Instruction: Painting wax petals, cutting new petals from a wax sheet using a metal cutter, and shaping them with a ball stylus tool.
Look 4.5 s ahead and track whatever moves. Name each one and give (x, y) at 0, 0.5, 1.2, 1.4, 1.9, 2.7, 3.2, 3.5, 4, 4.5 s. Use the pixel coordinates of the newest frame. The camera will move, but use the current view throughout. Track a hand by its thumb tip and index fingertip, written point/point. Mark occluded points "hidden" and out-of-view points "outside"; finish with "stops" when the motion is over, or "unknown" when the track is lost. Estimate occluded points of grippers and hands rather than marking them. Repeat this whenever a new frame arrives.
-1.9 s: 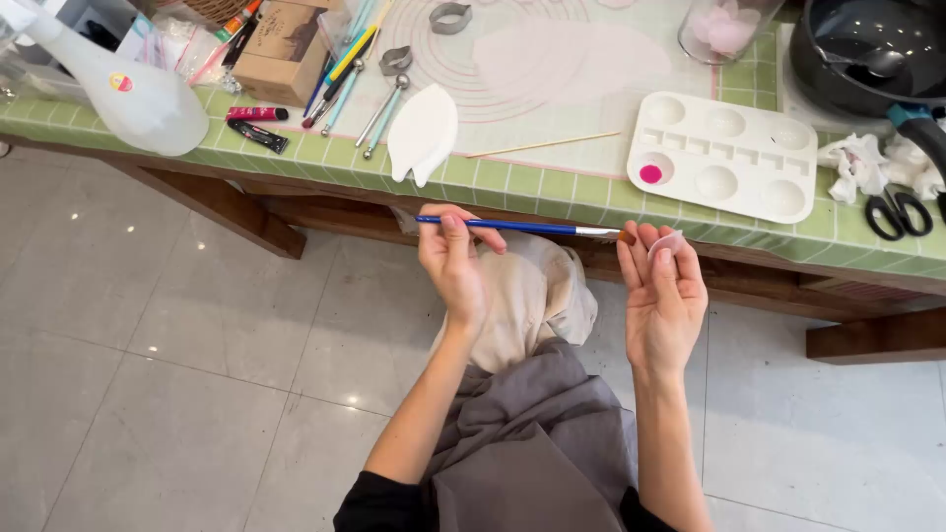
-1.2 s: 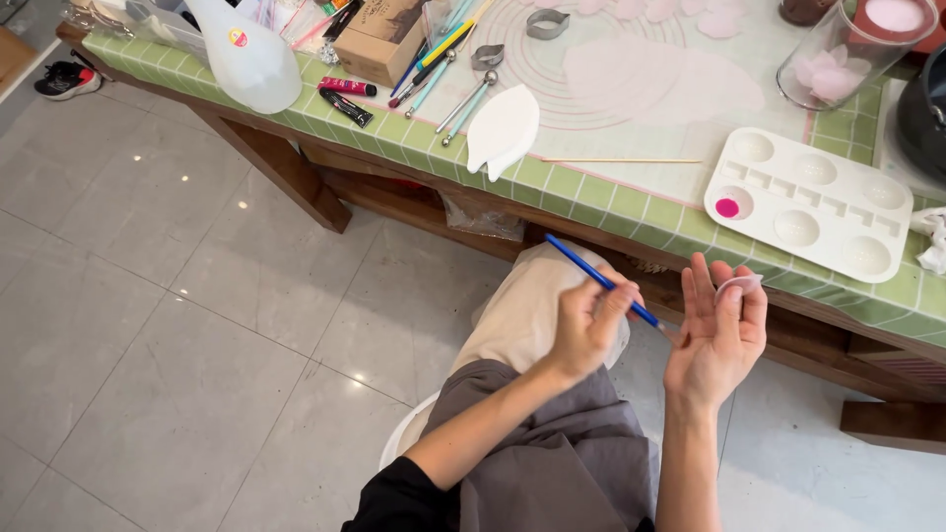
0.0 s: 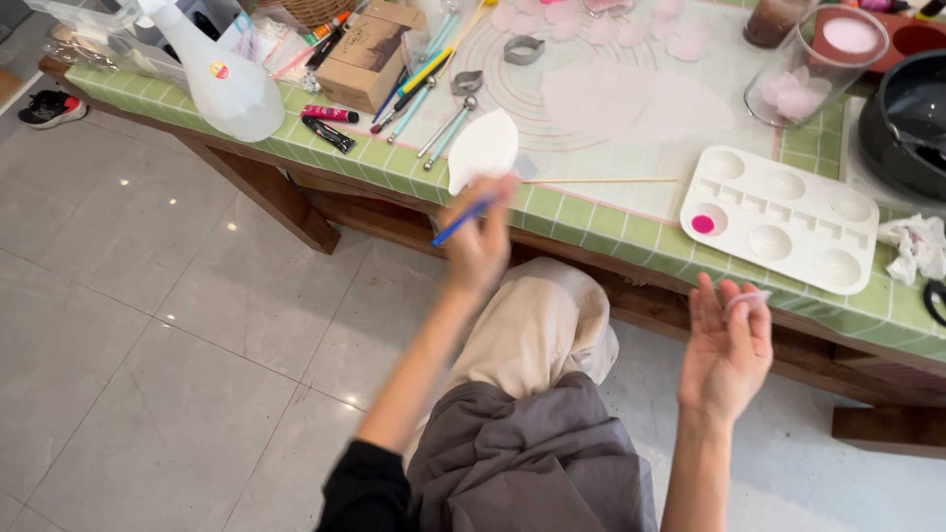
wide blue paintbrush: (476, 210) (428, 108) stops
thin blue paintbrush: (393, 92) hidden hidden hidden (400, 140) (625, 316) (661, 390) (626, 328) (635, 332) (640, 289)
pink wax petal: (746, 300) (745, 299) (731, 298) (727, 297) (717, 302) (769, 322) (743, 316) (742, 316) (742, 313) (749, 309)
left hand: (506, 190)/(517, 188) (407, 98)/(410, 87) (376, 103)/(380, 103) (380, 93)/(384, 98) (352, 138)/(364, 139) (618, 307)/(624, 317) (674, 395)/(661, 392) (619, 321)/(622, 331) (635, 330)/(637, 339) (629, 274)/(633, 286)
right hand: (739, 302)/(737, 290) (748, 303)/(742, 288) (735, 303)/(733, 285) (727, 303)/(726, 287) (718, 309)/(717, 288) (767, 332)/(773, 305) (743, 325)/(742, 302) (742, 326)/(742, 300) (745, 327)/(741, 300) (751, 319)/(748, 294)

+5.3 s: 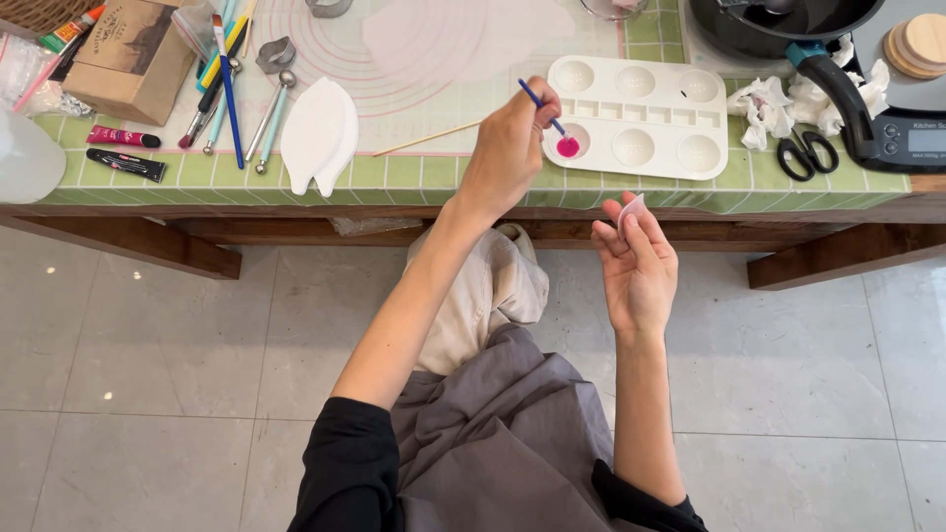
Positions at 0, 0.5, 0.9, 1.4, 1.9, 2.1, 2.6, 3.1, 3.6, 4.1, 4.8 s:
thin blue paintbrush: (545, 111) (536, 106) (543, 105) (548, 131) (425, 214) (438, 243) (447, 266) (469, 269) (472, 271) (482, 272) (450, 250)
pink wax petal: (630, 211) (621, 211) (618, 208) (606, 207) (557, 230) (549, 231) (552, 239) (553, 238) (555, 237) (554, 237) (540, 245)
left hand: (536, 120)/(552, 109) (546, 98)/(549, 101) (558, 92)/(548, 89) (545, 140)/(554, 134) (392, 209)/(413, 209) (426, 242)/(442, 238) (442, 256)/(453, 257) (474, 259)/(478, 260) (479, 262)/(482, 263) (488, 263)/(486, 263) (449, 243)/(462, 246)
right hand: (635, 220)/(628, 195) (625, 224)/(619, 197) (624, 223)/(617, 199) (614, 224)/(605, 194) (565, 241)/(558, 212) (555, 245)/(547, 216) (560, 243)/(551, 220) (557, 244)/(552, 219) (559, 244)/(555, 218) (559, 242)/(555, 215) (550, 245)/(546, 240)

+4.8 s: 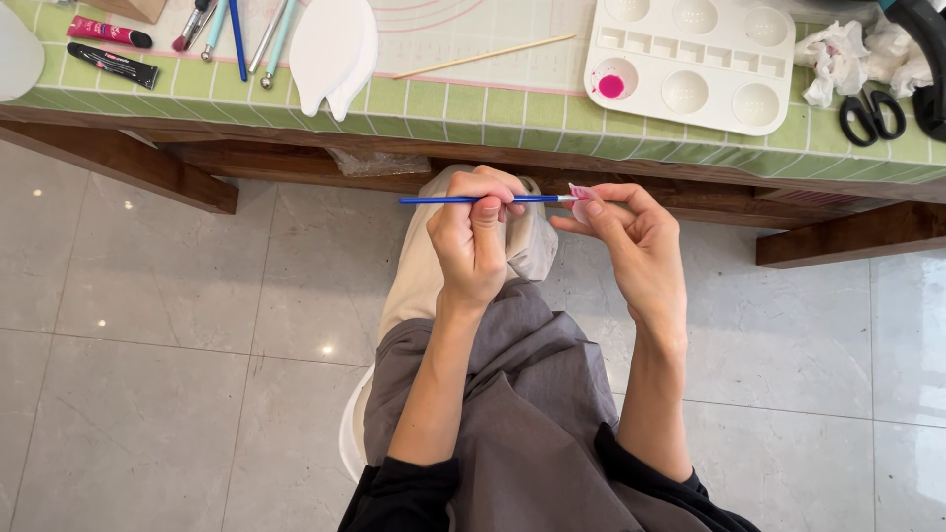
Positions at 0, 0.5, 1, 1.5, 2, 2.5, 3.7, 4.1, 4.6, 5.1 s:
thin blue paintbrush: (492, 199) (500, 203) (501, 224) (507, 217) (496, 195) (517, 190) (525, 206) (537, 220) stops
pink wax petal: (582, 201) (577, 206) (581, 199) (581, 200) (581, 202) (581, 202) (619, 162) (609, 163) stops
left hand: (494, 191)/(505, 196) (511, 190)/(513, 197) (513, 208)/(514, 212) (517, 201)/(521, 209) (508, 180)/(513, 188) (530, 175)/(530, 187) (506, 207)/(526, 198) (537, 211)/(547, 212) (529, 207)/(541, 207) (530, 208)/(542, 208)
right hand: (595, 202)/(589, 196) (590, 207)/(585, 205) (592, 200)/(593, 200) (591, 200)/(595, 202) (596, 199)/(599, 200) (595, 198)/(597, 200) (635, 172)/(609, 174) (626, 175)/(608, 167) (624, 176)/(607, 173) (622, 176)/(602, 175)

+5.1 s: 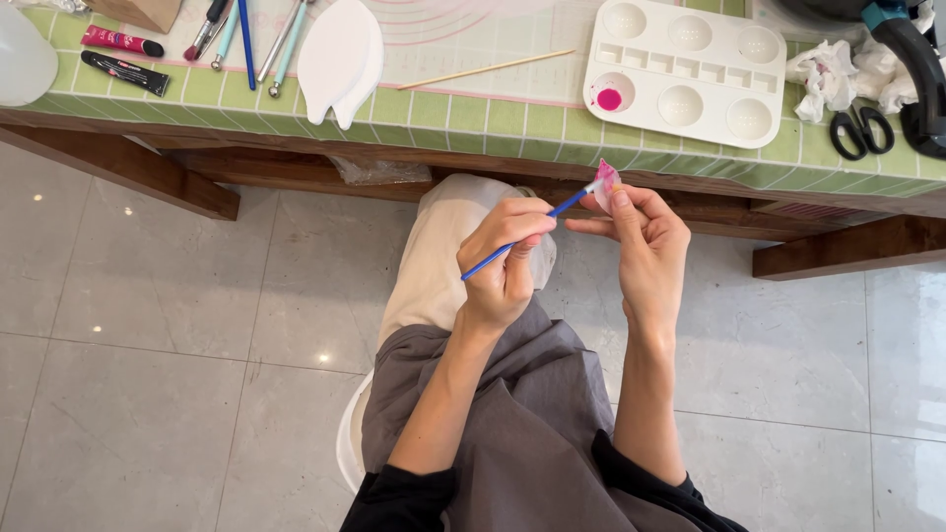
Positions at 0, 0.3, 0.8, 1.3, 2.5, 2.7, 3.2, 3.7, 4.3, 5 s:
thin blue paintbrush: (534, 228) (537, 229) (537, 224) (537, 234) (548, 239) (539, 233) (528, 231) (509, 226) (513, 221) (667, 189)
pink wax petal: (606, 180) (604, 181) (603, 182) (605, 183) (606, 185) (606, 186) (630, 180) (791, 196) (797, 195) (789, 189)
left hand: (533, 220)/(545, 220) (535, 221)/(546, 221) (534, 219)/(545, 219) (539, 223)/(551, 222) (537, 241)/(558, 233) (537, 231)/(552, 227) (535, 228)/(546, 229) (510, 228)/(518, 213) (513, 225)/(523, 209) (661, 202)/(676, 179)
right hand: (622, 191)/(602, 190) (620, 191)/(602, 191) (619, 191)/(598, 190) (619, 192)/(601, 190) (624, 192)/(613, 187) (623, 191)/(613, 188) (642, 189)/(631, 183) (789, 211)/(778, 190) (792, 210)/(779, 187) (789, 206)/(775, 196)

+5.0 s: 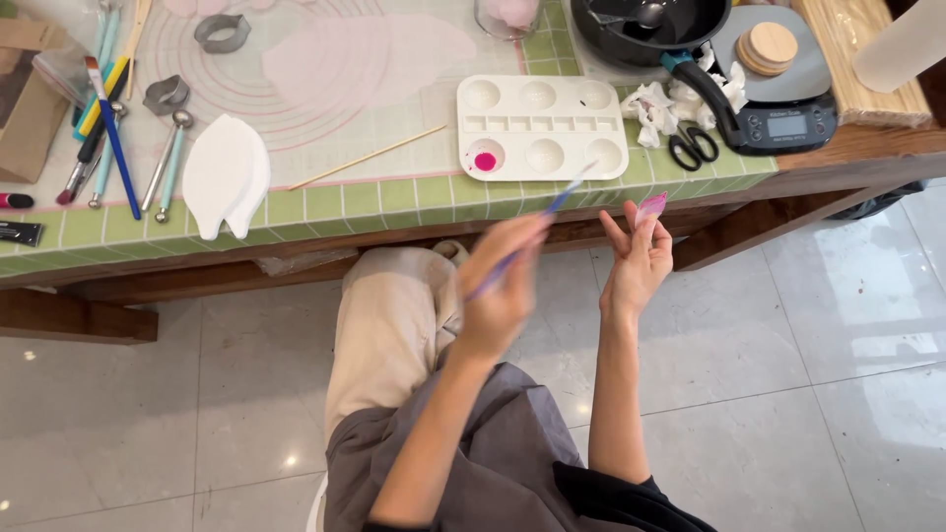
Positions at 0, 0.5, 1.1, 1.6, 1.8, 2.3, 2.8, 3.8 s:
thin blue paintbrush: (532, 231) (639, 148) (641, 148) (636, 151) (622, 140) (635, 149) (591, 163) (83, 251)
pink wax petal: (650, 207) (679, 215) (667, 114) (669, 111) (670, 112) (658, 106) (669, 104) outside
left hand: (530, 242)/(536, 221) (639, 169)/(647, 148) (623, 179)/(633, 176) (643, 167)/(648, 154) (622, 158)/(626, 149) (624, 179)/(636, 170) (600, 179)/(602, 165) (100, 329)/(119, 291)
right hand: (652, 221)/(643, 214) (679, 228)/(672, 224) (679, 127)/(687, 117) (676, 118)/(687, 104) (678, 120)/(687, 106) (668, 118)/(681, 97) (677, 116)/(691, 96) outside

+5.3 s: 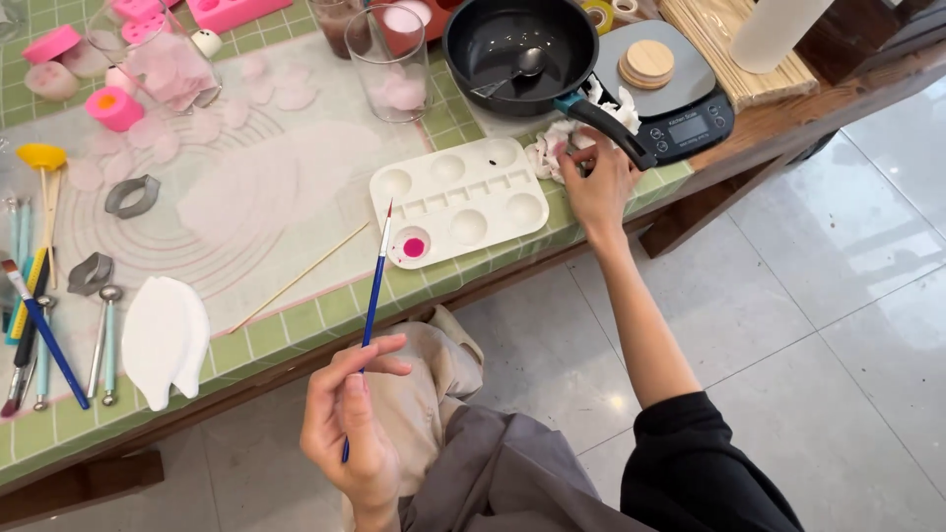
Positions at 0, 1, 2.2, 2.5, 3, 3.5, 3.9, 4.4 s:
thin blue paintbrush: (368, 328) (358, 331) (369, 335) (362, 340) (358, 344) (332, 363) (309, 375) (317, 373)
crumpled white tissue: (553, 151) (547, 149) (538, 148) (548, 155) (560, 162) (401, 231) stops
left hand: (355, 379)/(367, 350) (344, 373)/(362, 351) (354, 371)/(374, 351) (350, 375)/(368, 354) (346, 378)/(365, 357) (322, 398)/(340, 376) (295, 411)/(317, 387) (306, 406)/(325, 382)
right hand: (561, 150)/(576, 137) (579, 155)/(548, 105) (538, 158)/(548, 134) (552, 167)/(554, 150) (577, 166)/(574, 159) (431, 228)/(413, 213) (433, 227)/(414, 225) (428, 290)/(410, 237)

